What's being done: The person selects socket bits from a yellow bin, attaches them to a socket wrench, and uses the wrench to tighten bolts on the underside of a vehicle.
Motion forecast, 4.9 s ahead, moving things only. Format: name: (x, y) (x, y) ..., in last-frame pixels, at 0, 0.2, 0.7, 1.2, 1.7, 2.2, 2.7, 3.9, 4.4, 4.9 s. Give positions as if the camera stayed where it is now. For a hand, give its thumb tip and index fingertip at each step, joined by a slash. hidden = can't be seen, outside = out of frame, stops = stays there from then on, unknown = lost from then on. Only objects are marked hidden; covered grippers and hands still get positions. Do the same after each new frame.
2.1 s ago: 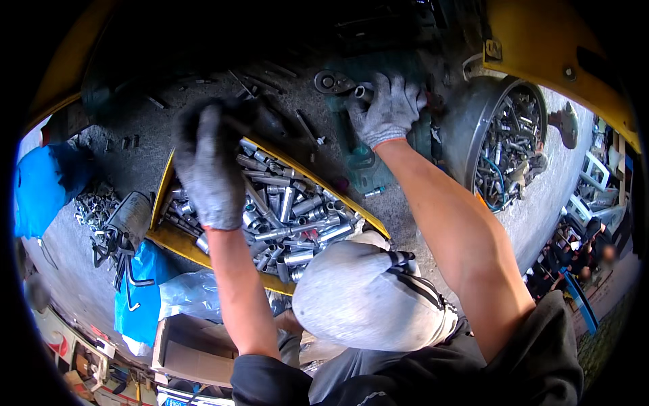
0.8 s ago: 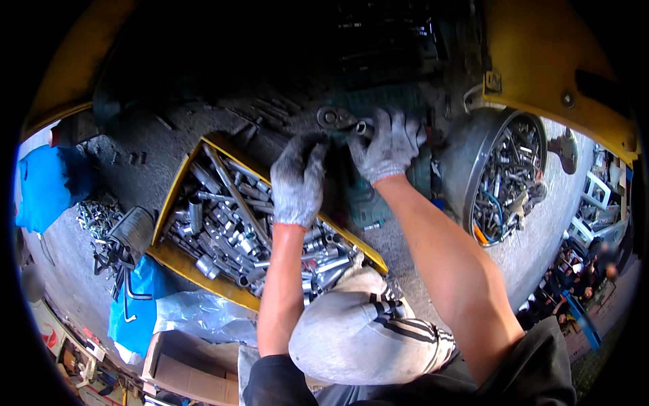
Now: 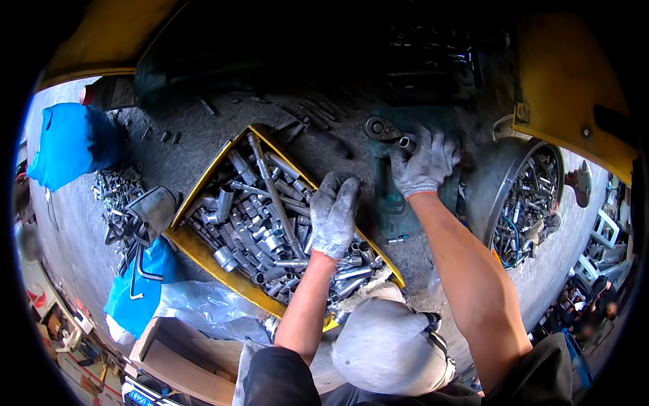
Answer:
left hand: (357, 198)/(356, 186) (349, 199)/(351, 189) (363, 185)/(361, 188) (359, 177)/(358, 177) (363, 183)/(361, 179) (364, 181)/(362, 180) (318, 110)/(319, 104) (347, 96)/(343, 85) (340, 80)/(333, 77) (302, 114)/(291, 100)

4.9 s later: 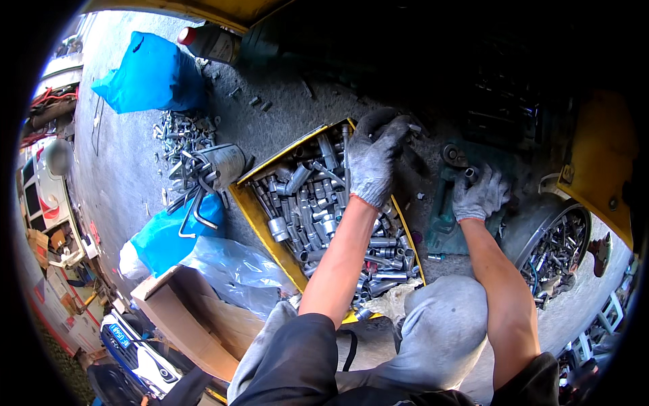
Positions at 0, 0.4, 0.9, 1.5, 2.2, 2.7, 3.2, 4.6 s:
small socket bit: (414, 128) (403, 138) (408, 159) (362, 346) (326, 361) (341, 385) (351, 370) hidden
red-handled ratchet wrench: (467, 166) (470, 165) (469, 161) (470, 148) (472, 158) (468, 159) (472, 164) (467, 190)
deep chrome socket: (471, 174) (474, 172) (474, 168) hidden hidden hidden hidden (470, 210)
left hand: (400, 124)/(392, 109) (395, 135)/(391, 121) (407, 170)/(401, 150) (359, 352)/(361, 342) (327, 355)/(310, 337) (345, 378)/(349, 377) (349, 374)/(374, 351) (314, 102)/(308, 95)
right hand: (462, 178)/(482, 162) (465, 177)/(485, 163) (465, 173)/(485, 162) (470, 168)/(484, 154) (472, 188)/(485, 169) (469, 189)/(483, 171) (469, 193)/(484, 174) (481, 124)/(483, 110)

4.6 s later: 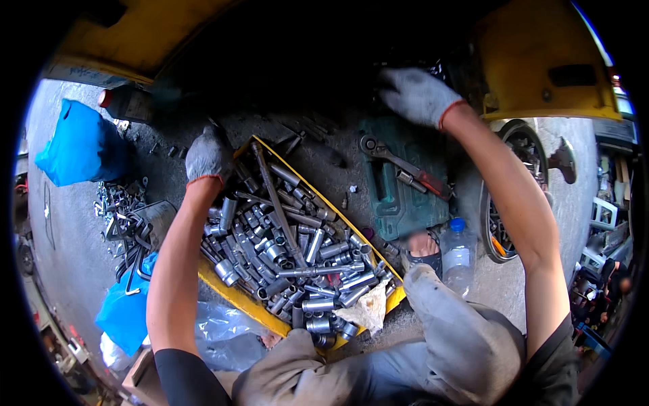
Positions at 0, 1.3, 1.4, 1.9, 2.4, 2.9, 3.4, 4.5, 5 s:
long steel hex bit: hidden hidden hidden (331, 89) (349, 75) (368, 63) hidden hidden hidden
right hand: (383, 92)/(383, 81) (324, 116)/(321, 101) (321, 116)/(323, 103) (333, 70)/(330, 65) (332, 100)/(332, 89) (373, 49)/(373, 40) (349, 97)/(352, 80) (331, 94)/(336, 83) (325, 71)/(331, 54)

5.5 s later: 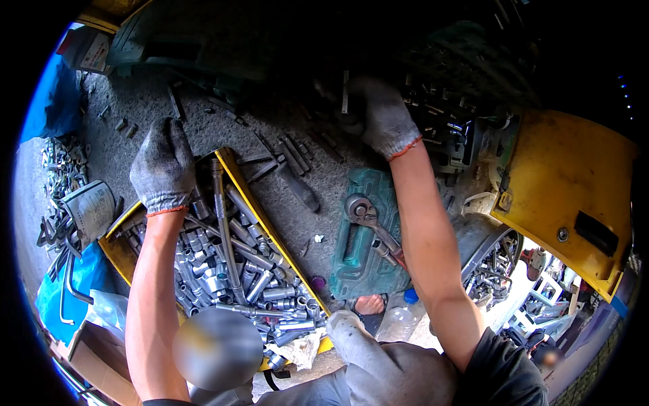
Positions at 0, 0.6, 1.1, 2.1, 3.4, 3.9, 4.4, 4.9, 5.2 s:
dark steel driver bit: hidden hidden hidden hidden (443, 219) (438, 215) (434, 213) (436, 209) (436, 206)
left hand: (176, 127)/(172, 122) (180, 126)/(174, 123) (182, 123)/(177, 119) (176, 123)/(173, 122) (156, 124)/(152, 118) (162, 122)/(157, 121) (164, 119)/(158, 115) (175, 121)/(172, 121) (177, 127)/(174, 125)
right hand: (347, 86)/(336, 85) (310, 100)/(322, 81) (268, 106)/(287, 92) (330, 107)/(334, 96) (299, 224)/(301, 208) (424, 216)/(442, 203) (418, 229)/(422, 223) (419, 235)/(421, 229) (427, 237)/(432, 219)

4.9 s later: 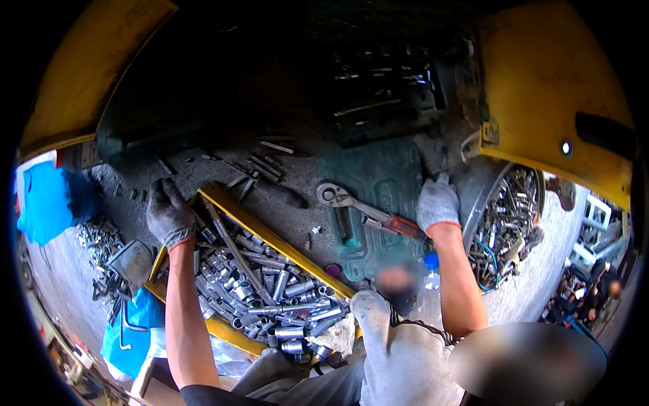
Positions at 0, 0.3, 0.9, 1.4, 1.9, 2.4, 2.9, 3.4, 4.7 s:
dark steel driver bit: (431, 165) (429, 163) (281, 131) hidden hidden hidden hidden hidden hidden
left hand: (168, 180)/(168, 180) (172, 184)/(171, 183) (173, 184)/(171, 183) (178, 181)/(176, 181) (201, 181)/(195, 186) (156, 237)/(157, 242) (167, 244)/(164, 246) (165, 245)/(162, 248) (158, 239)/(158, 241)
right hand: (426, 197)/(428, 190) (430, 196)/(430, 177) (294, 163)/(302, 151) (266, 43)/(256, 33) (207, 114)/(208, 93) (196, 164)/(193, 154) (182, 171)/(181, 158) (210, 177)/(210, 155) (176, 150)/(177, 131)

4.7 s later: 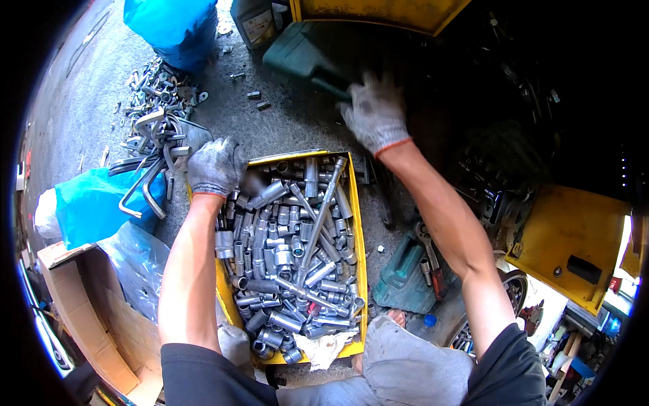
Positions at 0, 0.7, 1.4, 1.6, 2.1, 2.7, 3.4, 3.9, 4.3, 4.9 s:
green plastic bit-set case: (340, 66) (344, 81) (340, 82) (340, 82) (356, 66) (360, 62) (356, 68) (348, 73) (351, 68) (340, 69)
right hand: (342, 106)/(354, 96) (419, 15)/(423, 6) outside outside (428, 12)/outside (434, 13)/(426, 2) (433, 47)/(429, 41) (415, 84)/(407, 75) (424, 81)/(418, 66) (367, 107)/(378, 80)

